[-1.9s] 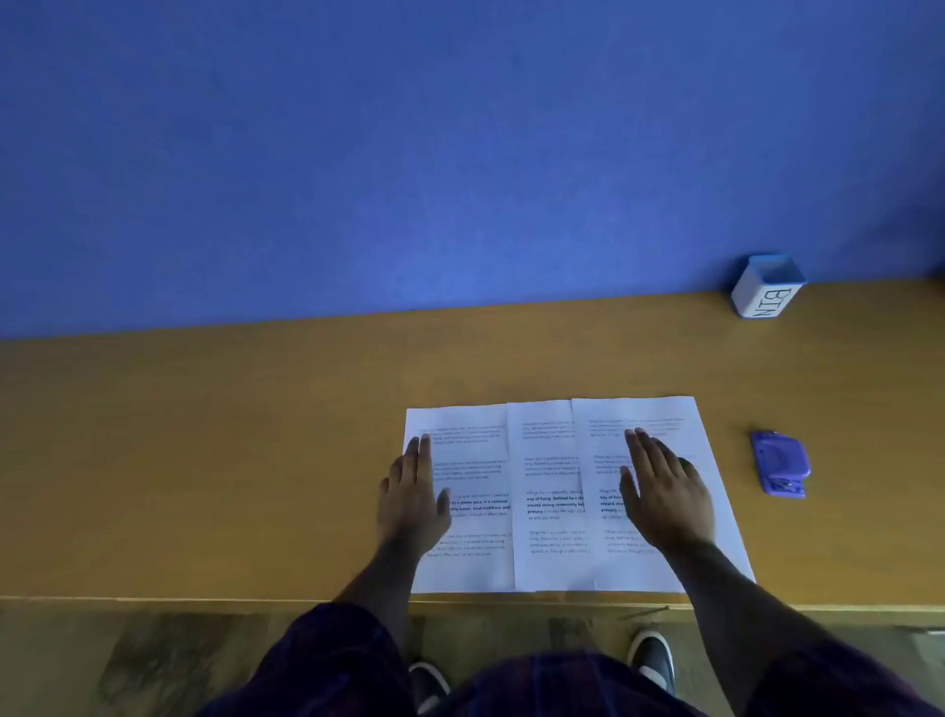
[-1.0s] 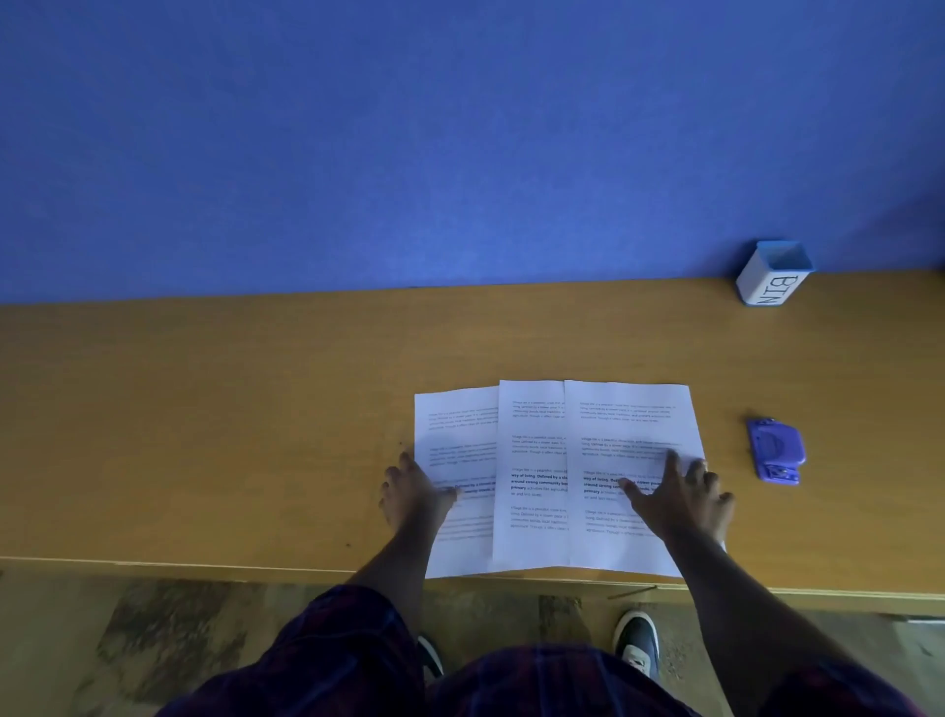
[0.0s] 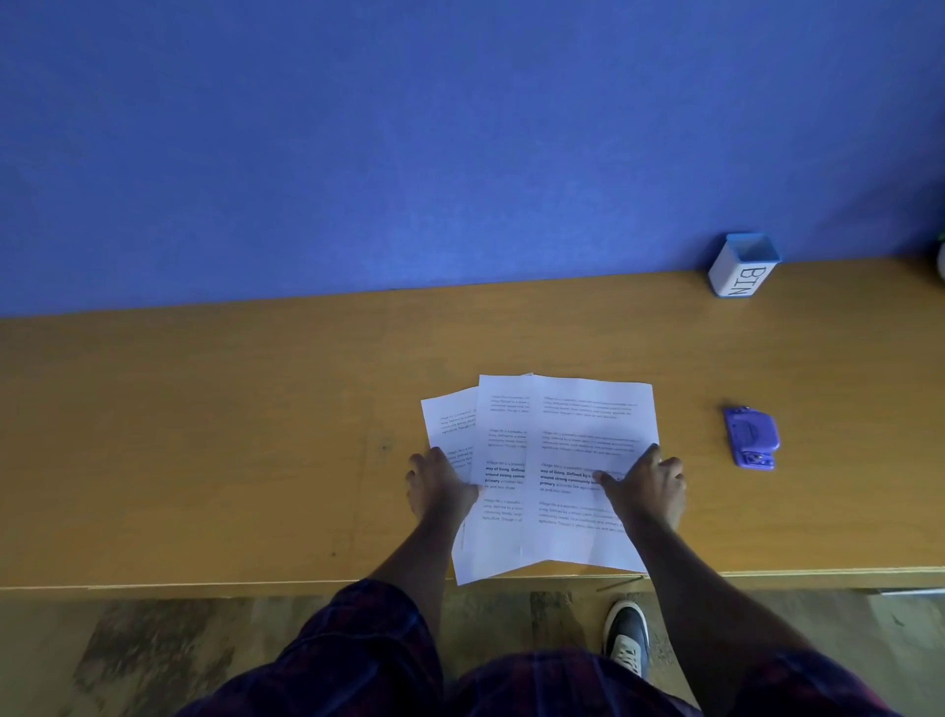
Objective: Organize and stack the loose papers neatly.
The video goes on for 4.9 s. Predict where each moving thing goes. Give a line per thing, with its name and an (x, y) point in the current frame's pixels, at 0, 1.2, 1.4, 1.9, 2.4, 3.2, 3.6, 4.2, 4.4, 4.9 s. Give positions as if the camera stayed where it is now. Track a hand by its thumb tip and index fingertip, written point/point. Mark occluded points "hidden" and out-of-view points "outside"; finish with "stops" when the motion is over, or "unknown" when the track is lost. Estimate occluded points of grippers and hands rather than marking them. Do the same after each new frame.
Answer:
stack of printed white papers: (543, 473) (527, 470) (526, 470) (525, 469) (516, 466) (516, 408) (525, 401) (524, 386) (525, 390) (492, 358)
left hand: (481, 488)/(441, 460) (487, 477)/(466, 462) (475, 483)/(468, 460) (471, 485)/(470, 464) (479, 488)/(470, 461) (465, 388)/(464, 384) (499, 381)/(496, 362) (493, 387)/(487, 372) (490, 403)/(484, 386) (468, 377)/(461, 369)
right hand: (594, 479)/(653, 463) (562, 459)/(601, 444) (560, 463)/(603, 447) (562, 443)/(595, 449) (534, 434)/(535, 448) (542, 412)/(537, 392) (543, 384)/(547, 368) (549, 390)/(554, 373) (555, 408)/(561, 386) (567, 399)/(606, 372)

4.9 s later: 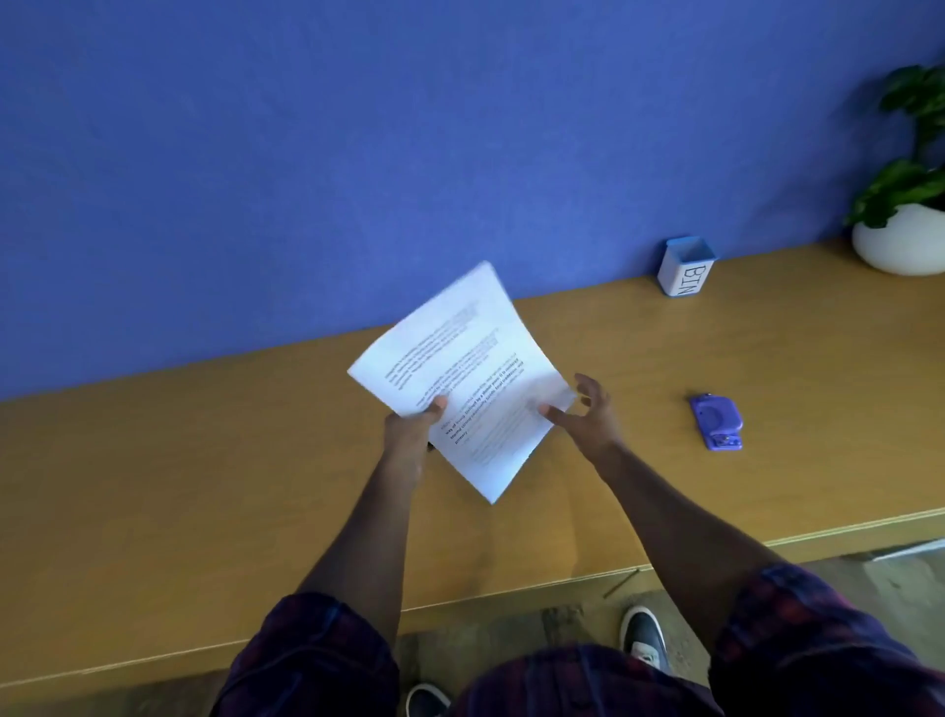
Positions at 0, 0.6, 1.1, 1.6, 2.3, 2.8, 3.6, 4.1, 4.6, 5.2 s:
stack of printed white papers: (467, 378) (489, 373) (499, 409) (500, 420) (488, 383) (515, 362) (494, 402) (471, 391) (488, 367) (495, 416)
left hand: (446, 400)/(439, 393) (405, 378)/(417, 379) (439, 410)/(430, 401) (436, 436)/(428, 422) (424, 422)/(418, 418) (432, 399)/(429, 399) (460, 422)/(455, 406) (447, 398)/(438, 391) (419, 379)/(417, 376) (442, 433)/(434, 415)
right hand: (542, 407)/(574, 378) (545, 392)/(548, 375) (559, 401)/(557, 386) (557, 427)/(558, 408) (553, 401)/(592, 401) (536, 389)/(538, 370) (534, 407)/(533, 402) (536, 403)/(568, 374) (546, 393)/(546, 383) (561, 418)/(559, 409)

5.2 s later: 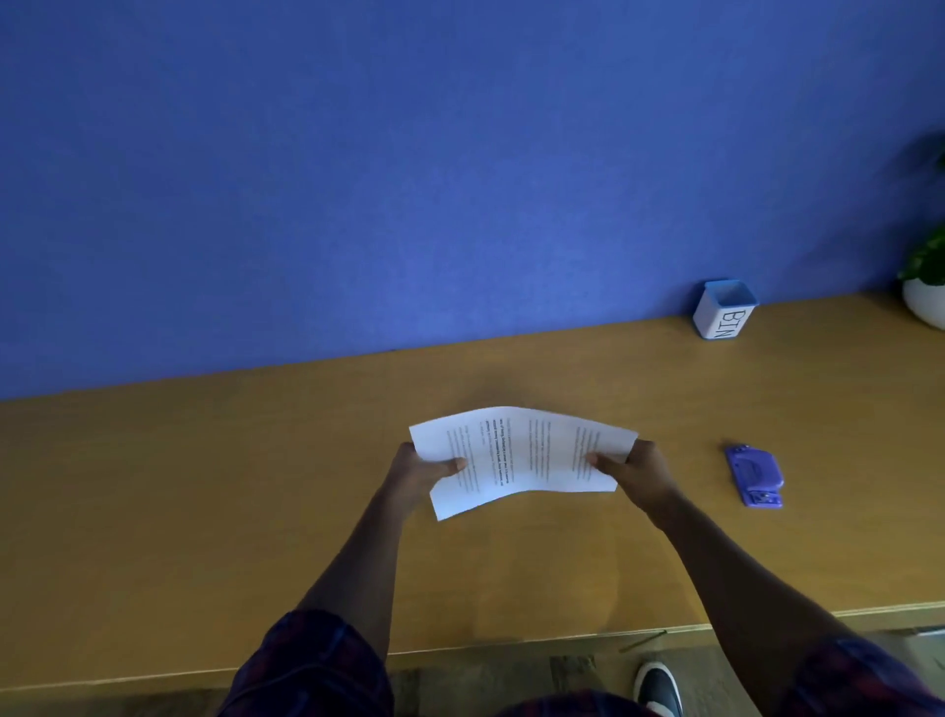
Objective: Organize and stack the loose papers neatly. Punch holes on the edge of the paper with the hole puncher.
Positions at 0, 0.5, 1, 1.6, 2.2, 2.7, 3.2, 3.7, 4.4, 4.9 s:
stack of printed white papers: (521, 454) (517, 461) (509, 430) (529, 494) (544, 505) (545, 508) (541, 496) stops
left hand: (467, 468)/(459, 448) (464, 470)/(455, 453) (474, 463)/(459, 467) (465, 513)/(470, 514) (482, 523)/(482, 529) (482, 525)/(478, 526) (540, 491)/(533, 496) (667, 464)/(676, 444) (718, 483)/(725, 434) (723, 485)/(730, 446)
right hand: (590, 461)/(589, 451) (593, 458)/(591, 451) (559, 460)/(581, 459) (584, 500)/(580, 489) (608, 504)/(605, 489) (611, 500)/(609, 494) (656, 486)/(650, 490) (749, 487)/(761, 478) (787, 474)/(786, 479) (771, 473)/(771, 479)

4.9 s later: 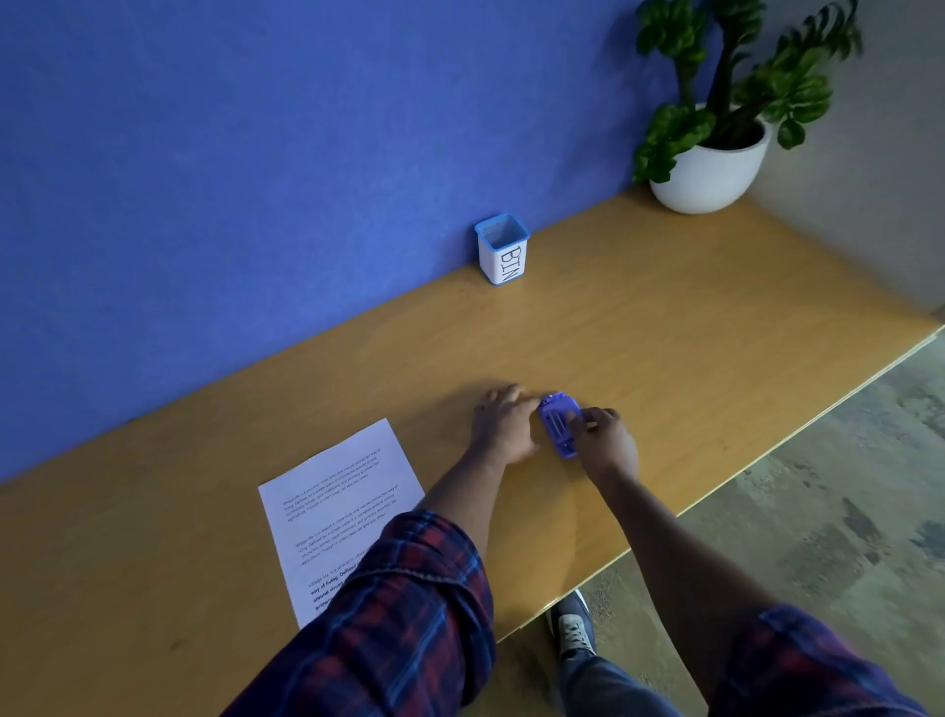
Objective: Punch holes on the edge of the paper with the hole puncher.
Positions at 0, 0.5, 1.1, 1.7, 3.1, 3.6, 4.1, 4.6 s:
stack of printed white papers: (360, 526) (360, 526) (360, 526) (372, 543) (369, 540) (357, 550) (353, 543) (363, 542)
purple hole puncher: (563, 423) (544, 448) (439, 486) (441, 492) (438, 492) (434, 494) (425, 497) (425, 501)
left hand: (538, 444)/(537, 399) (507, 445)/(515, 421) (395, 492)/(411, 472) (345, 552)/(268, 562) (335, 575)/(300, 574) (291, 594)/(276, 602) (285, 591)/(269, 589) (294, 586)/(266, 581)
right hand: (575, 416)/(578, 419) (551, 441)/(554, 450) (447, 492)/(454, 494) (445, 494)/(457, 502) (444, 499)/(450, 506) (438, 499)/(451, 508) (424, 503)/(419, 466) (422, 507)/(408, 478)

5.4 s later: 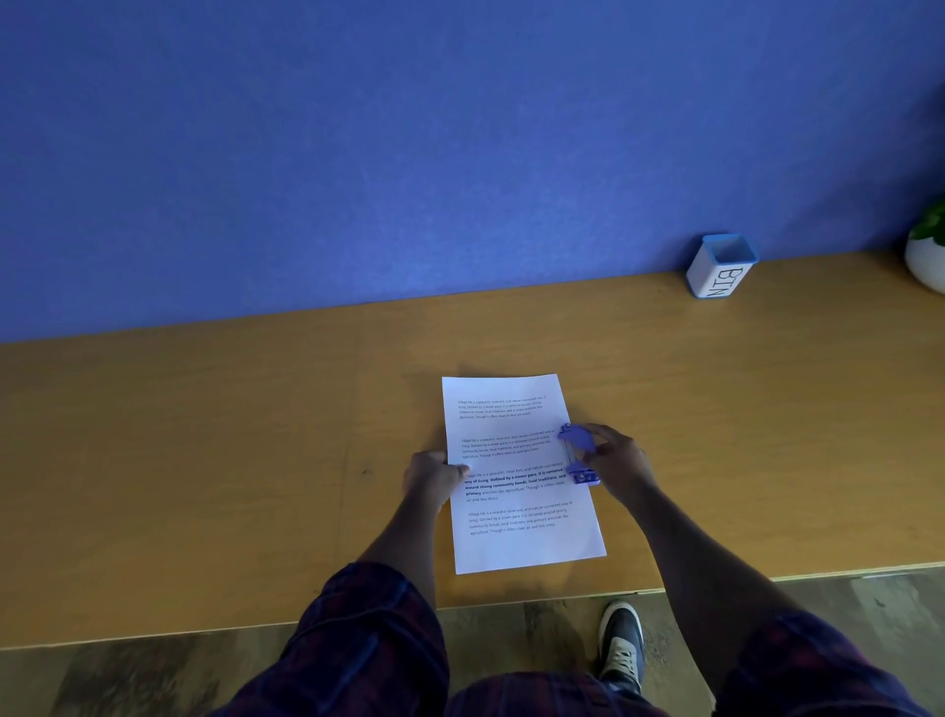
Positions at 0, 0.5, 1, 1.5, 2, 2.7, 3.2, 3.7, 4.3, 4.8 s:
right hand: (586, 458)/(575, 429) (586, 449)/(583, 445) (587, 450)/(591, 459) (586, 449)/(588, 455) (582, 446)/(593, 466) (579, 443)/(601, 463) (581, 443)/(597, 459) (580, 443)/(601, 453) (579, 442)/(608, 462) (583, 440)/(622, 454)

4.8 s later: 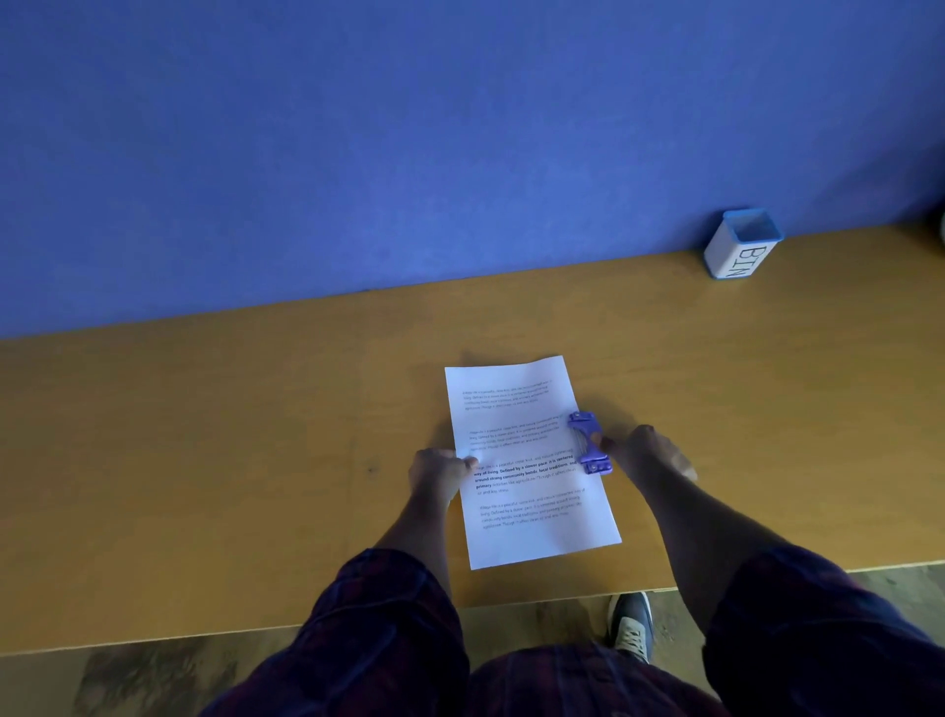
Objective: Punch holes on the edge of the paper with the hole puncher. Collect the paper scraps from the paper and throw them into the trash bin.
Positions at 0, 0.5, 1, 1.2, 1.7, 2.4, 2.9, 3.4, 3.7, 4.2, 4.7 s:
stack of printed white papers: (527, 458) (527, 458) (525, 458) (524, 459) (525, 459) (522, 460) (524, 461) (525, 463) (516, 462) (490, 383) (481, 364)
purple hole puncher: (591, 442) (591, 444) (592, 442) (593, 442) (612, 436) (715, 415) (763, 417) (767, 417) (771, 417) (769, 426) (769, 426)
left hand: (475, 460)/(455, 460) (475, 459)/(453, 458) (476, 460)/(458, 462) (476, 460)/(457, 460) (477, 460)/(459, 461) (475, 460)/(457, 458) (473, 461)/(470, 462) (473, 460)/(470, 459) (460, 458)/(463, 466) (425, 384)/(424, 400) (447, 373)/(441, 357)
right hand: (597, 434)/(637, 448) (594, 435)/(638, 441) (599, 436)/(613, 438) (595, 437)/(595, 443) (621, 432)/(616, 446) (731, 408)/(718, 414) (778, 411)/(768, 414) (783, 410)/(776, 416) (776, 420)/(794, 425) (551, 378)/(583, 350) (533, 356)/(530, 342)

